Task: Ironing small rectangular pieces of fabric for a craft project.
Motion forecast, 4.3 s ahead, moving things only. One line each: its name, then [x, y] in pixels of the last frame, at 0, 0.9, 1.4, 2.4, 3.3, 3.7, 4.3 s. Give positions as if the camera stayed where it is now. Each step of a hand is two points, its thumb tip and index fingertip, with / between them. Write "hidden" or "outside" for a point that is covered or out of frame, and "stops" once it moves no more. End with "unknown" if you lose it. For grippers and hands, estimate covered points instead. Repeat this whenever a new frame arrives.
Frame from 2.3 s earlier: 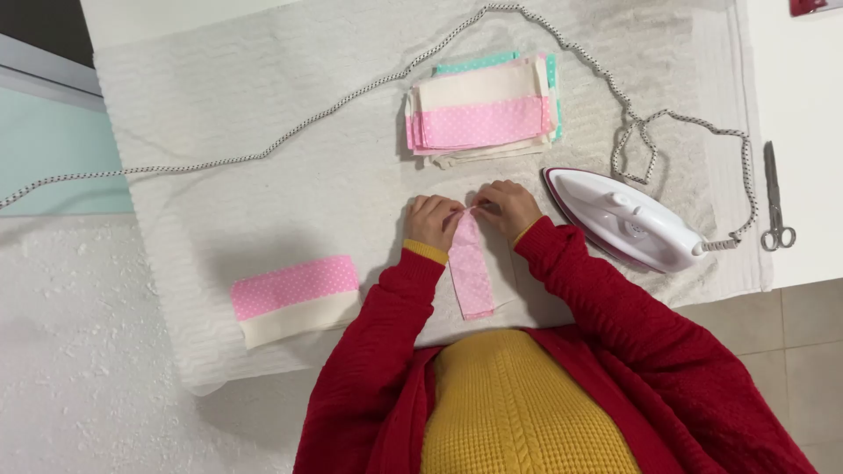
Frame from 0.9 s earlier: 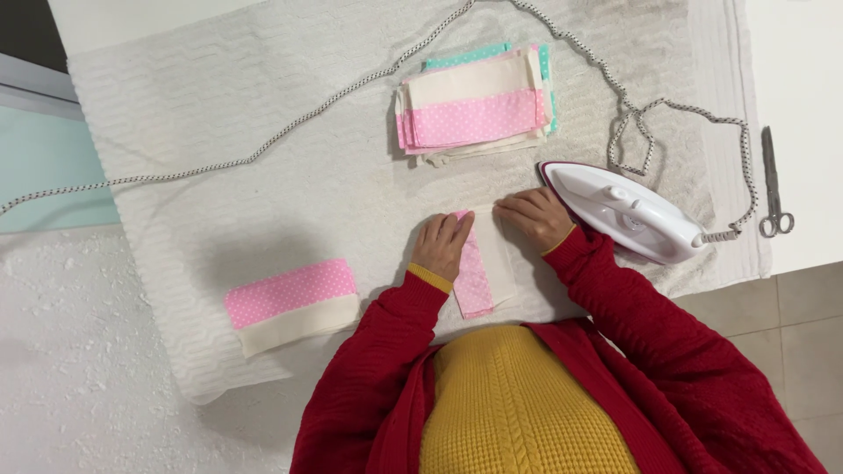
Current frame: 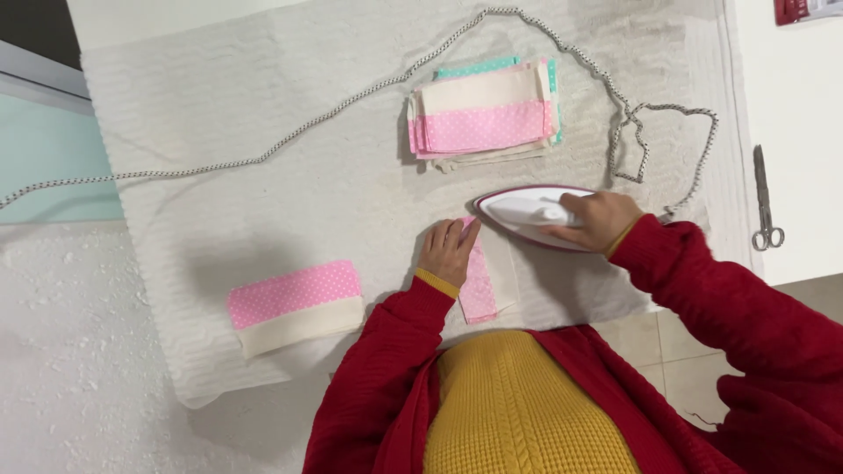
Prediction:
white corded iron with purple trim: [558, 217] [498, 209] [494, 206] [514, 205] [506, 209] [539, 211] [615, 214]
left hand: [457, 242]/[473, 220] [409, 250]/[417, 242] [407, 253]/[415, 245] [423, 249]/[429, 222] [412, 246]/[405, 226] [439, 220]/[440, 207] [473, 221]/[469, 215]
right hand: [546, 230]/[566, 207] [480, 230]/[503, 209] [476, 226]/[499, 207] [496, 220]/[518, 199] [486, 223]/[511, 204] [514, 221]/[546, 204] [579, 216]/[605, 187]

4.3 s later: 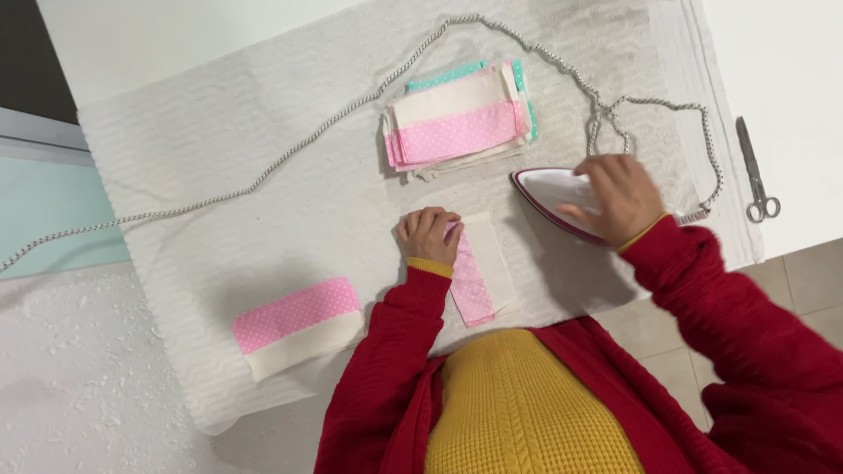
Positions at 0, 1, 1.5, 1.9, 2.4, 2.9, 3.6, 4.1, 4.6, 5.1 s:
pink and cream fabric rectangle: [478, 269] [456, 116] [453, 106] stops
pink and cream fabric rectangle: [299, 327] [299, 327] [299, 327] [299, 327] [299, 327] [287, 312] [371, 307] [471, 266] [474, 263] [479, 264]
left hand: [461, 227]/[455, 222] [399, 131]/[374, 115] [348, 291]/[343, 291] [348, 300]/[327, 301] [348, 304]/[334, 299] [336, 308]/[333, 304] [334, 312]/[341, 306] [436, 211]/[437, 213] [460, 272]/[443, 255] [443, 214]/[431, 196]
right hand: [559, 211]/[581, 180] [493, 95]/[496, 48] [495, 186]/[497, 170] [487, 229]/[484, 218] [485, 234]/[482, 226] [485, 239]/[480, 232] [410, 323]/[385, 244] [490, 288]/[486, 277] [480, 233]/[483, 209] [463, 211]/[459, 194]

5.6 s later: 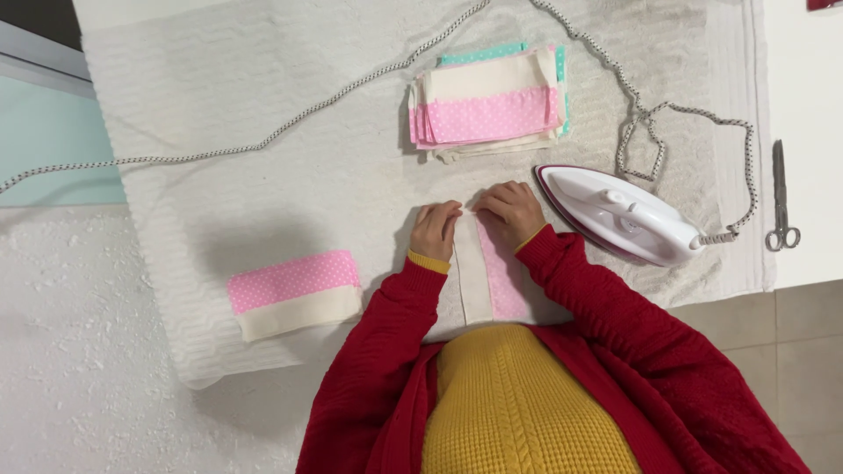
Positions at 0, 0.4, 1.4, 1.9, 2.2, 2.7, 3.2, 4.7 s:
white corded iron with purple trim: [616, 215] [616, 215] [616, 215] [618, 218] [578, 227] [595, 219] [545, 210] [558, 206]
left hand: [455, 215]/[457, 203] [453, 221]/[463, 210] [451, 233]/[481, 207] [452, 236]/[488, 209] [453, 235]/[485, 208] [452, 236]/[483, 207] [453, 239]/[465, 224] [438, 231]/[444, 217]
right hand: [480, 214]/[479, 207] [482, 216]/[481, 210] [504, 220]/[500, 208] [600, 221]/[628, 198] [563, 235]/[585, 212] [577, 231]/[605, 212] [527, 226]/[544, 197] [543, 225]/[558, 200]

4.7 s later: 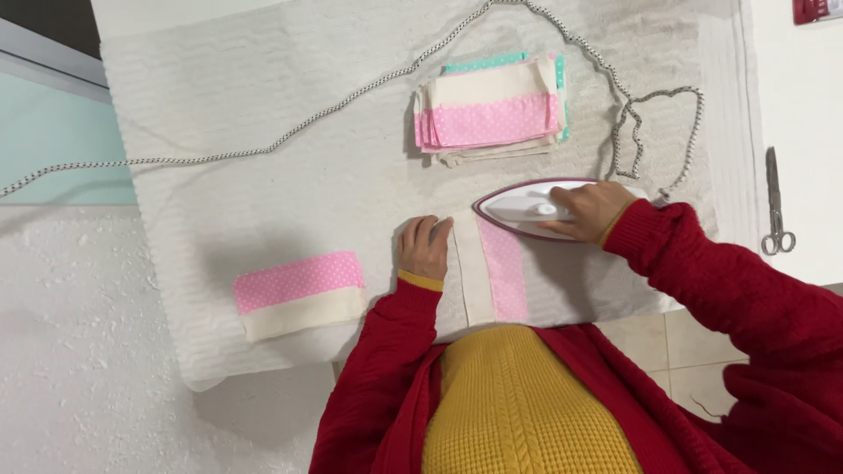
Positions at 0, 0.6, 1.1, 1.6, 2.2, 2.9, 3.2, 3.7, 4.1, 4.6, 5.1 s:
white corded iron with purple trim: [558, 209] [521, 207] [570, 209] [620, 212] [620, 212] [620, 212] [620, 212] [590, 220] [590, 216] [545, 208] [526, 209]
left hand: [441, 235]/[447, 220] [439, 235]/[445, 224] [459, 228]/[460, 213] [479, 217]/[476, 211] [477, 221]/[479, 215] [470, 230]/[481, 216] [470, 231]/[492, 215] [466, 232]/[496, 214] [469, 235]/[476, 220] [450, 237]/[455, 223] [422, 244]/[430, 231]
right hand: [544, 228]/[558, 204] [501, 218]/[524, 198] [554, 219]/[576, 196] [512, 227]/[519, 204] [497, 216]/[500, 206] [516, 227]/[507, 211] [555, 216]/[542, 201] [583, 232]/[611, 215] [577, 230]/[604, 211] [532, 227]/[553, 204] [510, 227]/[536, 208]

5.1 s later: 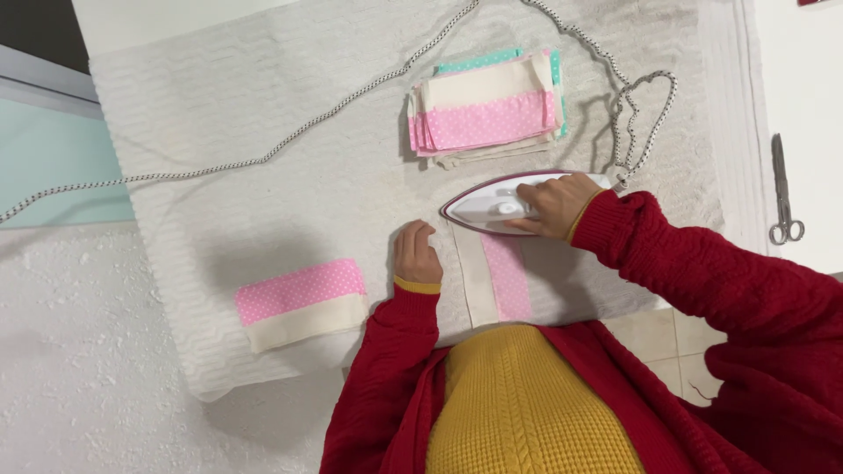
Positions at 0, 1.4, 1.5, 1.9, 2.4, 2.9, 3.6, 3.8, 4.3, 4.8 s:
white corded iron with purple trim: [526, 204] [622, 209] stops
pink and cream fabric rectangle: [493, 269] [490, 272] [486, 263] [458, 262] [478, 281] [476, 270] stops
left hand: [422, 243]/[429, 229] [477, 219]/[473, 215] [475, 223]/[469, 208] [422, 308]/[408, 284] [449, 297]/[448, 280] [455, 223]/[451, 201] [451, 234]/[454, 227] [450, 238]/[454, 227] [448, 237]/[456, 226] [448, 243]/[465, 223]
right hand: [509, 223]/[536, 202] [507, 260]/[521, 218] [487, 272]/[495, 222] [479, 238]/[484, 197] [461, 235]/[445, 207] [470, 226]/[462, 204] [481, 226]/[477, 221] [484, 228]/[477, 221] [488, 228]/[476, 219] [497, 228]/[488, 217]

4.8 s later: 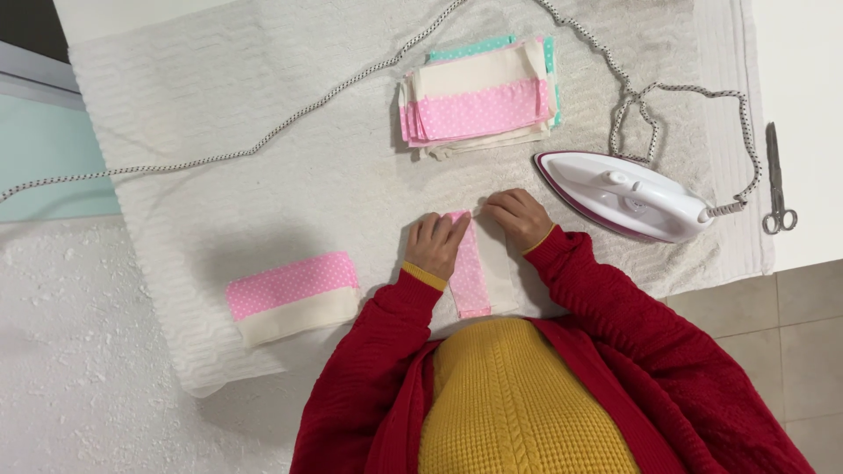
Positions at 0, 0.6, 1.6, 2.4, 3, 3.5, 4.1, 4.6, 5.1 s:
white corded iron with purple trim: [622, 196] [622, 196] [622, 196] [622, 196] [622, 196] [622, 196] [603, 192] [547, 200] [534, 200]
left hand: [446, 233]/[464, 213] [452, 233]/[465, 210] [459, 239]/[464, 209] [471, 239]/[468, 207] [470, 238]/[471, 208] [485, 242]/[477, 205] [489, 238]/[484, 202] [469, 244]/[453, 215] [437, 217]/[438, 213]
right hand: [496, 218]/[487, 207] [506, 218]/[494, 207] [501, 208]/[503, 200] [493, 208]/[493, 195] [495, 207]/[496, 198] [493, 203]/[497, 195] [594, 195]/[615, 177] [538, 219]/[549, 192] [522, 218]/[534, 193]

